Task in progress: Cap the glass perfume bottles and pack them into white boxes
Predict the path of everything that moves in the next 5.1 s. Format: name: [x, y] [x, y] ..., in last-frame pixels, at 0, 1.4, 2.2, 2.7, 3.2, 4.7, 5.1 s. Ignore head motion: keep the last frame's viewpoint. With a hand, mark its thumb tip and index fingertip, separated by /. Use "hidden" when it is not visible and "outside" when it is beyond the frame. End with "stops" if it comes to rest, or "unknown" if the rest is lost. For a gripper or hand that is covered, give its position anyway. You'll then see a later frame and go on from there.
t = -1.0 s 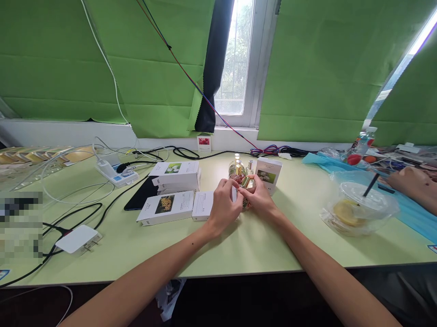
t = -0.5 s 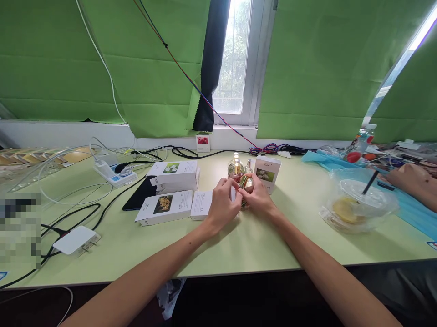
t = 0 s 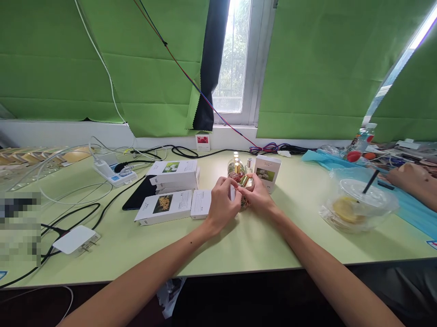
white box with yellow flower picture: [208, 203] [213, 192] [215, 191] [213, 190] stops
left hand: [237, 190]/[239, 190] [239, 204]/[246, 190] [233, 207]/[253, 189] [232, 210]/[251, 190] [232, 197]/[246, 185] [229, 186]/[228, 194] [229, 186]/[228, 195]

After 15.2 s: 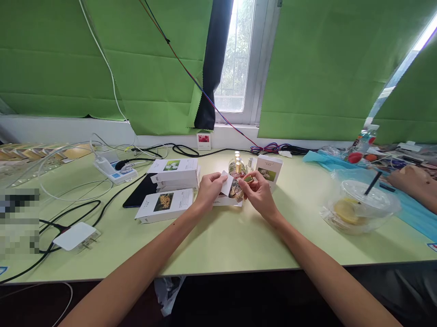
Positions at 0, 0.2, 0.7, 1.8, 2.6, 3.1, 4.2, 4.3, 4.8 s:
right hand: [239, 181]/[244, 182] [238, 181]/[245, 183] [239, 181]/[244, 182] [239, 180]/[240, 184] [240, 180]/[240, 185] [237, 182]/[239, 187] [234, 187]/[235, 189] [234, 188]/[234, 189] [233, 194]/[234, 198]

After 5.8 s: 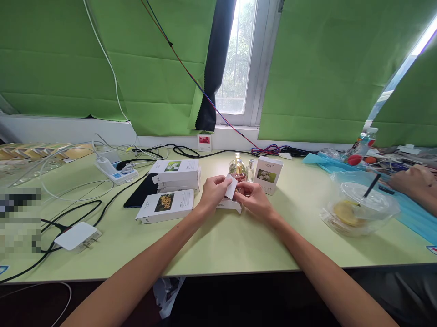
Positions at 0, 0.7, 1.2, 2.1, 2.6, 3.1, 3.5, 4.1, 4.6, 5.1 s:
white box with yellow flower picture: [226, 200] [226, 198] [226, 197] [227, 196] [227, 197] [227, 197] [227, 197] [227, 194] [230, 193] [237, 197]
left hand: [234, 179]/[233, 186] [233, 177]/[231, 183] [231, 175]/[229, 180] [233, 173]/[228, 181] [234, 170]/[232, 179] [232, 170]/[231, 179] [227, 169]/[225, 181] [226, 172]/[226, 179] [224, 166]/[228, 177] [245, 181]/[238, 171]
right hand: [233, 194]/[231, 192] [237, 184]/[239, 185] [234, 184]/[237, 186] [233, 187]/[236, 184] [234, 188]/[235, 184] [234, 189]/[234, 185] [232, 189]/[234, 186] [236, 185]/[238, 179] [246, 179]/[240, 174] [249, 172]/[246, 175]

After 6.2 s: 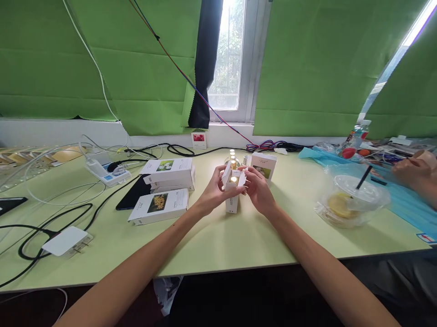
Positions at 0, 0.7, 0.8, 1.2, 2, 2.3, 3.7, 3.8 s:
left hand: [243, 188]/[233, 169] [240, 182]/[233, 169] [240, 181]/[232, 168] [240, 181]/[229, 167] [231, 176]/[224, 165] [228, 175]/[221, 163] [234, 184]/[235, 169] [235, 184]/[235, 168]

